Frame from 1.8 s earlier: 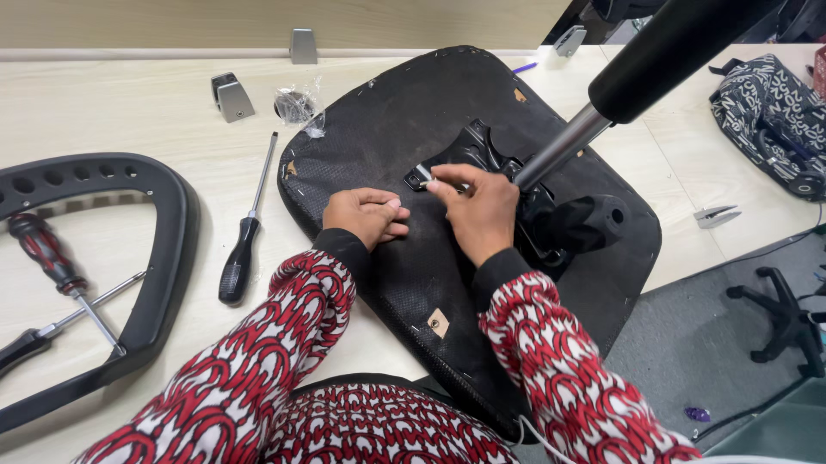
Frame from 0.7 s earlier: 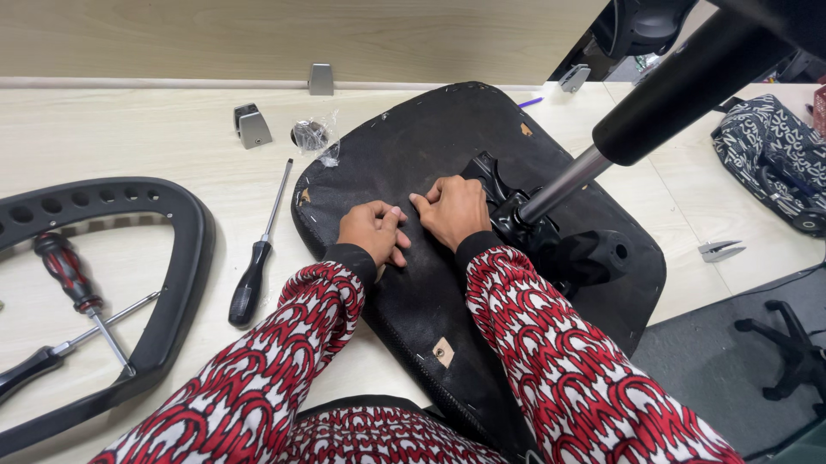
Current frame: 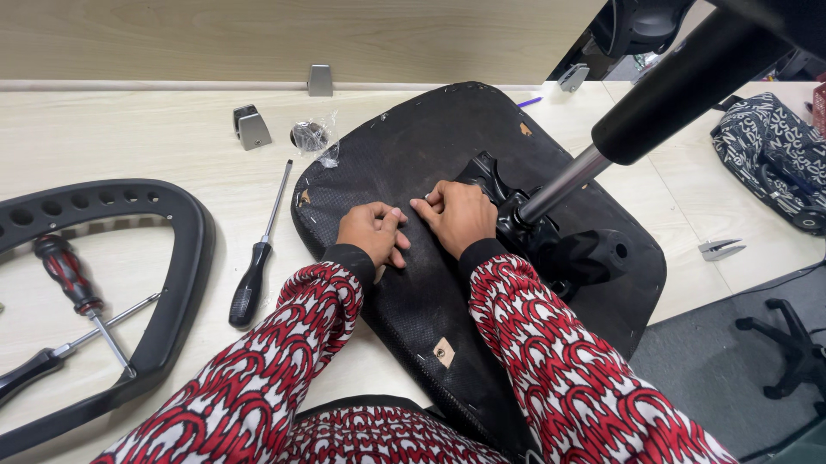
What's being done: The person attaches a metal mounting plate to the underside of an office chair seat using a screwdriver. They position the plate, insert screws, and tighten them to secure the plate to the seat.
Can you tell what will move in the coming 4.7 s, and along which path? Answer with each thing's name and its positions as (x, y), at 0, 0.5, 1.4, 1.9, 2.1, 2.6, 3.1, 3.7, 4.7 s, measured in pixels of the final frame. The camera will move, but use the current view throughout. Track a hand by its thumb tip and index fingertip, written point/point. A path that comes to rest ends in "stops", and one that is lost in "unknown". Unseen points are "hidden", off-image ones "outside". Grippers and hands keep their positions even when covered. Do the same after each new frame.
black chair seat with mounting plate and gas lift: (480, 251) (480, 251) (480, 251) (480, 251) (484, 259) (472, 248) (469, 243) (491, 216) (503, 236)
brass-colored screw: hidden (423, 202) (432, 202) (432, 220) stops
left hand: (397, 212)/(403, 224) (399, 210)/(406, 224) (401, 219)/(407, 227) (345, 217)/(362, 184) (296, 202)/(303, 185) (321, 194)/(288, 215) (328, 206)/(293, 211) (374, 238)/(319, 243) (338, 223)/(334, 251)
right hand: (416, 202)/(433, 205) (414, 202)/(425, 197) (416, 201)/(438, 205) (483, 298)/(487, 287) (496, 351)/(502, 337) (473, 416)/(496, 375) (533, 387)/(529, 369) (618, 333)/(619, 327) (501, 338)/(584, 351)

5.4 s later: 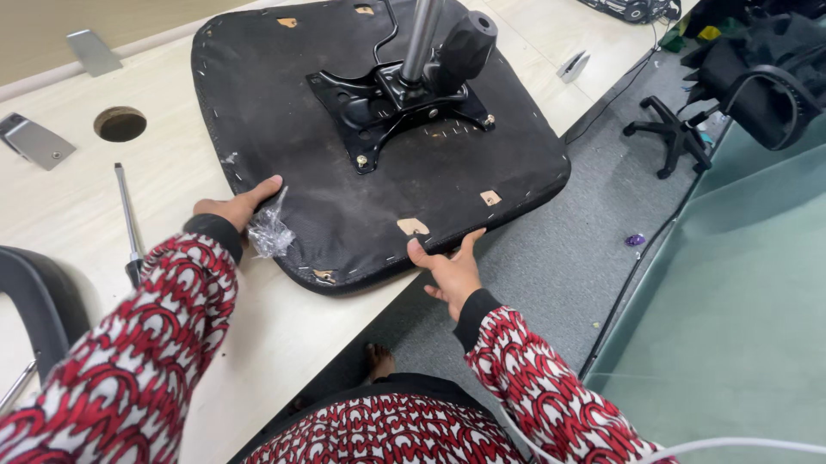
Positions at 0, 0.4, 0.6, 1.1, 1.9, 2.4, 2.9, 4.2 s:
black chair seat with mounting plate and gas lift: (381, 135) (395, 145) (394, 146) (388, 140) (402, 142) (412, 145) stops
left hand: (281, 176)/(252, 215) (350, 222)/(304, 262) (379, 245)/(351, 271) (254, 144)/(216, 177) (333, 235)/(283, 267) (366, 284)/(323, 306) (341, 200)/(353, 209) (383, 187)/(377, 185)
right hand: (412, 243)/(487, 231) (486, 228)/(506, 197) (520, 205)/(537, 178) (460, 269)/(502, 250) (549, 216)/(568, 209) (550, 199)/(573, 187) (381, 267)/(375, 257) (397, 171)/(394, 158)

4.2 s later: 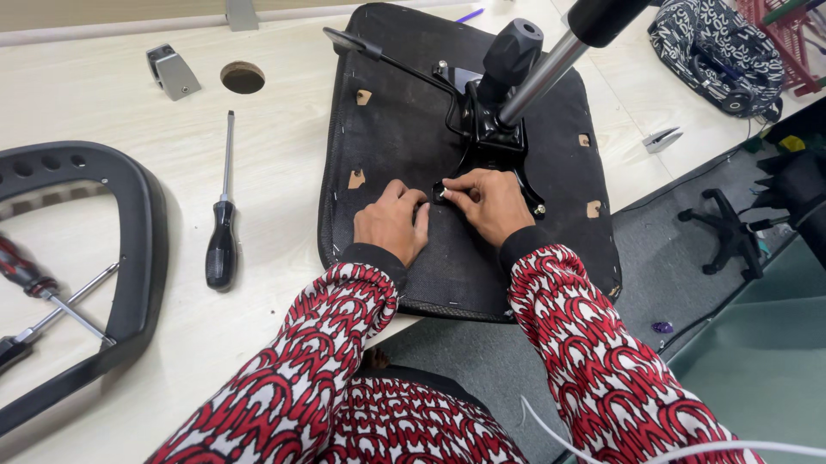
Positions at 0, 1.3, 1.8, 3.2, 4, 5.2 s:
brass-colored screw: (443, 192) (458, 183) hidden (465, 195) hidden (489, 206)
left hand: (428, 206)/(422, 201) (437, 204)/(435, 195) (435, 201)/(436, 193) (439, 201)/(447, 194) (438, 207)/(459, 198) (463, 203)/(445, 187)
right hand: (446, 194)/(447, 181) (439, 199)/(448, 189) (433, 191)/(447, 199) (570, 279)/(616, 298) (581, 249)/(624, 249) (560, 242)/(573, 221)

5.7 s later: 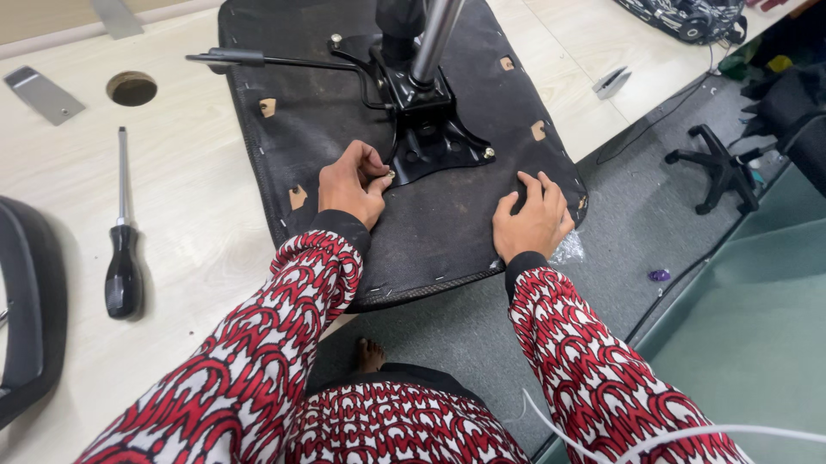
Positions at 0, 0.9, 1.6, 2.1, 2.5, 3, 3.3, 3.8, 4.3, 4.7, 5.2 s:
brass-colored screw: (390, 174) (323, 304) (323, 304) (323, 304) (323, 304) (324, 172) (323, 169) (331, 165) (345, 167) (318, 172) (323, 175)
black-handled Phillips screwdriver: hidden (23, 288) outside (119, 251) (388, 141) (384, 109) (386, 104) (378, 97) (376, 91) (354, 82) (343, 87)
left hand: (385, 178)/(376, 166) (8, 337)/outside outside (223, 228)/(211, 181) (370, 193)/(360, 172) (388, 175)/(376, 170) (381, 178)/(368, 177) stops
right hand: (512, 196)/(521, 177) (103, 344)/(87, 329) outside (284, 177)/(336, 104) (437, 117)/(501, 76) (409, 108)/(464, 65) (407, 109)/(455, 62) (401, 106)/(440, 55) (395, 104)/(409, 42) (390, 72)/(430, 30) (368, 86)/(409, 29)

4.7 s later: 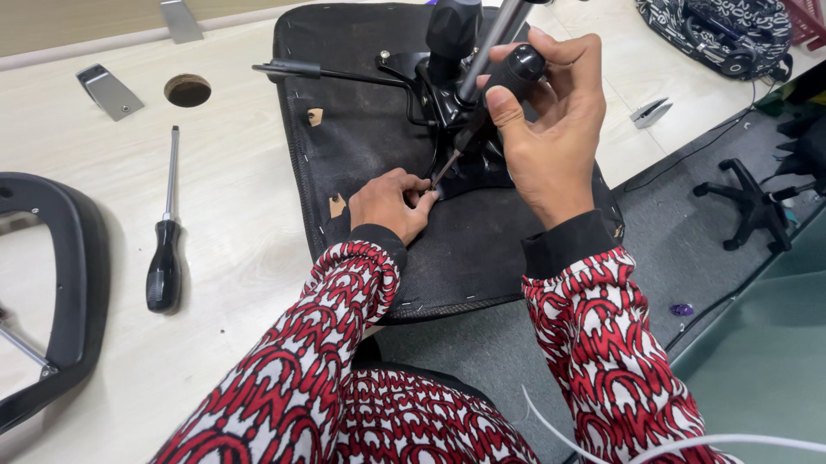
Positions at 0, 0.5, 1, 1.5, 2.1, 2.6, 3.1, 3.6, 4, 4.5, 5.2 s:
brass-colored screw: (430, 188) (434, 192) (456, 181) (467, 173) (454, 184) (446, 187) (455, 186) (452, 185) (451, 185) (447, 190) (441, 188)
right hand: (483, 89)/(529, 50) (459, 102)/(512, 49) (467, 102)/(523, 51) (472, 93)/(525, 48) (472, 101)/(523, 53) (475, 90)/(533, 52) (478, 99)/(537, 60) (475, 94)/(536, 49) (485, 100)/(545, 47) (469, 99)/(527, 51) (470, 103)/(524, 33)

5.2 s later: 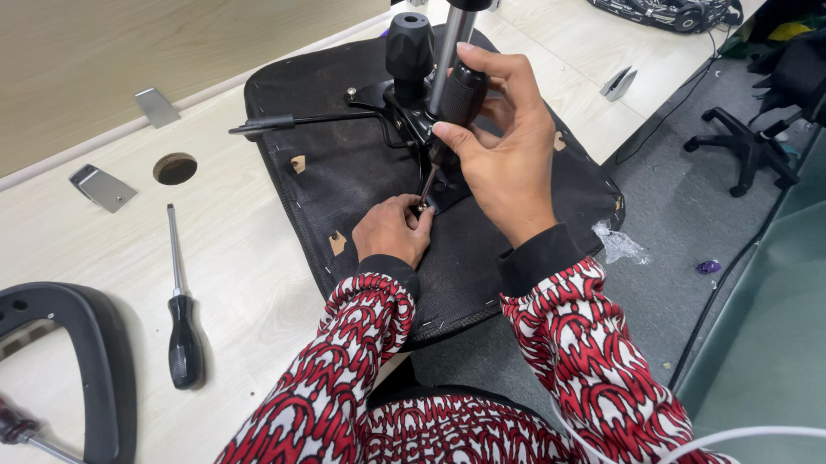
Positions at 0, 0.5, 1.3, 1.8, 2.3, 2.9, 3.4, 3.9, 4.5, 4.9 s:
black-handled Phillips screwdriver: (452, 119) (459, 115) (459, 116) (466, 117) (451, 119) (484, 130) (489, 125) (471, 126) (470, 123) (438, 120)
right hand: (432, 126)/(462, 56) (431, 120)/(467, 53) (428, 121)/(468, 55) (431, 112)/(476, 54) (419, 126)/(463, 56) (454, 130)/(508, 75) (468, 129)/(521, 70) (452, 137)/(495, 72) (454, 133)/(495, 69) (425, 118)/(441, 58)

